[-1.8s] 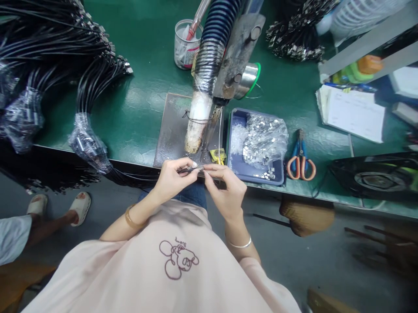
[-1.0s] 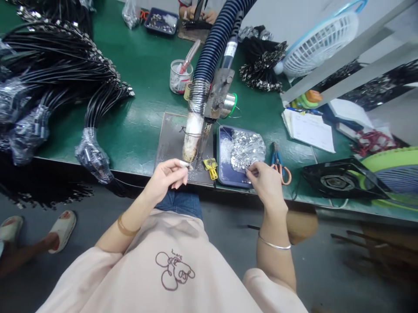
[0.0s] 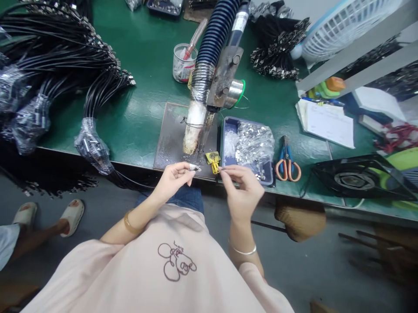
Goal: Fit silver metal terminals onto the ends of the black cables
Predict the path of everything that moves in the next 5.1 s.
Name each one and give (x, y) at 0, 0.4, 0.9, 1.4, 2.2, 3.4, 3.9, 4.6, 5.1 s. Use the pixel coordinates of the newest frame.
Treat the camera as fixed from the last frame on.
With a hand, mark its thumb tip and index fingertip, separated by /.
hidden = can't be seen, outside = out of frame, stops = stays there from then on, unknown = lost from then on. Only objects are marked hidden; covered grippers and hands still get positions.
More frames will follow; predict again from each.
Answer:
small silver metal terminal: (219, 170) (200, 170) (199, 173) (198, 176) (197, 169) (198, 169) (197, 165) stops
left hand: (203, 172)/(195, 174) (200, 174)/(198, 176) (201, 172)/(194, 179) (203, 179)/(195, 185) (199, 171)/(194, 174) (200, 171)/(196, 174) (202, 167)/(196, 170) stops
right hand: (224, 171)/(224, 175) (203, 172)/(201, 174) (205, 173)/(200, 174) (200, 176)/(197, 177) (203, 173)/(202, 176) (208, 168)/(206, 171) (202, 172)/(199, 174) (201, 168)/(197, 171) (200, 168)/(197, 170)

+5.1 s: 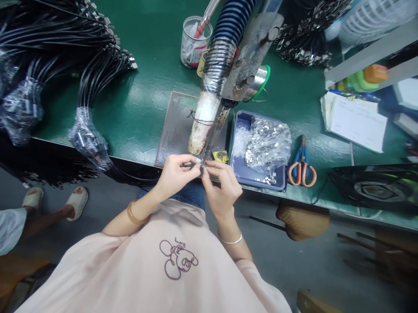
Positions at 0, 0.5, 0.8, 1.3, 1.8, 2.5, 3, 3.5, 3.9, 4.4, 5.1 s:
single black cable: (187, 165) (187, 166) (189, 170) (186, 175) (189, 169) (188, 167) (187, 167) (186, 171) (186, 171) (190, 178) (189, 179)
small silver metal terminal: (202, 164) (201, 167) (204, 169) (203, 172) (203, 165) (203, 163) (203, 166) (203, 169) (203, 170) (203, 177) (205, 182)
left hand: (201, 168)/(203, 169) (200, 168)/(201, 171) (203, 173)/(201, 175) (201, 175)/(197, 181) (201, 168)/(198, 171) (201, 167)/(199, 169) (202, 167)/(197, 169) (204, 172)/(197, 175) (201, 172)/(198, 175) (203, 178)/(199, 180) (211, 186)/(202, 186)
right hand: (206, 168)/(202, 172) (204, 172)/(201, 176) (210, 169)/(208, 173) (208, 171)/(208, 176) (205, 171)/(203, 173) (206, 167)/(202, 170) (206, 172)/(203, 175) (209, 173)/(208, 178) (210, 173)/(209, 177) (205, 179)/(202, 181) (240, 159)/(241, 163)

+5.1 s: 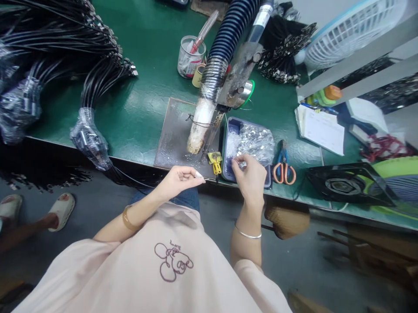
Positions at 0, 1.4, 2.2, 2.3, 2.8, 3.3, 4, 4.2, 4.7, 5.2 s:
single black cable: (188, 177) (191, 178) (185, 174) (185, 173) (186, 170) (186, 167) stops
small silver metal terminal: (203, 179) (203, 176) (203, 173) (203, 172) (200, 171) (200, 166) stops
left hand: (209, 182)/(200, 183) (201, 178)/(194, 183) (203, 177)/(200, 178) (202, 175)/(199, 176) (202, 171)/(195, 174) (199, 167)/(196, 170) (199, 162)/(197, 167) (200, 163)/(197, 167) (199, 163)/(197, 167) (199, 166)/(197, 170)
right hand: (232, 160)/(233, 164) (209, 172)/(206, 181) (228, 174)/(228, 169) (224, 173)/(225, 168) (202, 175)/(201, 180) (204, 172)/(203, 176) (204, 168)/(204, 172) (205, 168)/(203, 173) (204, 169)/(202, 172) (205, 172)/(204, 177)

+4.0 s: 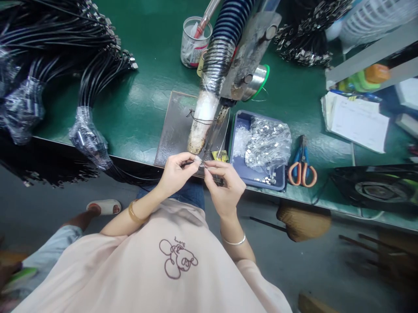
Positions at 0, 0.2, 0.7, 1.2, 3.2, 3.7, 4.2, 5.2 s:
plastic-wrapped bundle of black cables: (89, 138) (89, 138) (89, 138) (89, 138) outside hidden outside (6, 90)
left hand: (200, 162)/(199, 167) (201, 163)/(198, 168) (200, 163)/(198, 167) (200, 167)/(199, 170) outside unknown

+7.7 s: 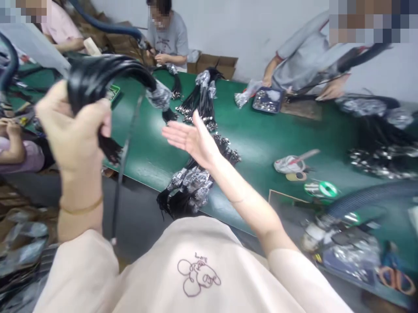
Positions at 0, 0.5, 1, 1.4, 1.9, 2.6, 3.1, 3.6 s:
plastic-wrapped bundle of black cables: hidden (314, 143) (266, 204) (247, 228) (228, 214) (231, 213) (241, 215) (228, 213)
right hand: (193, 110)/(167, 125) (305, 131)/(288, 128) unknown

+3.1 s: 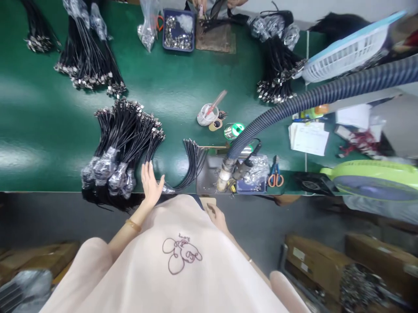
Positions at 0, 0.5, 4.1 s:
plastic-wrapped bundle of black cables: (166, 188) (160, 188) (175, 205)
left hand: (163, 175)/(152, 163) (189, 186)/(186, 176) (192, 193)/(182, 182)

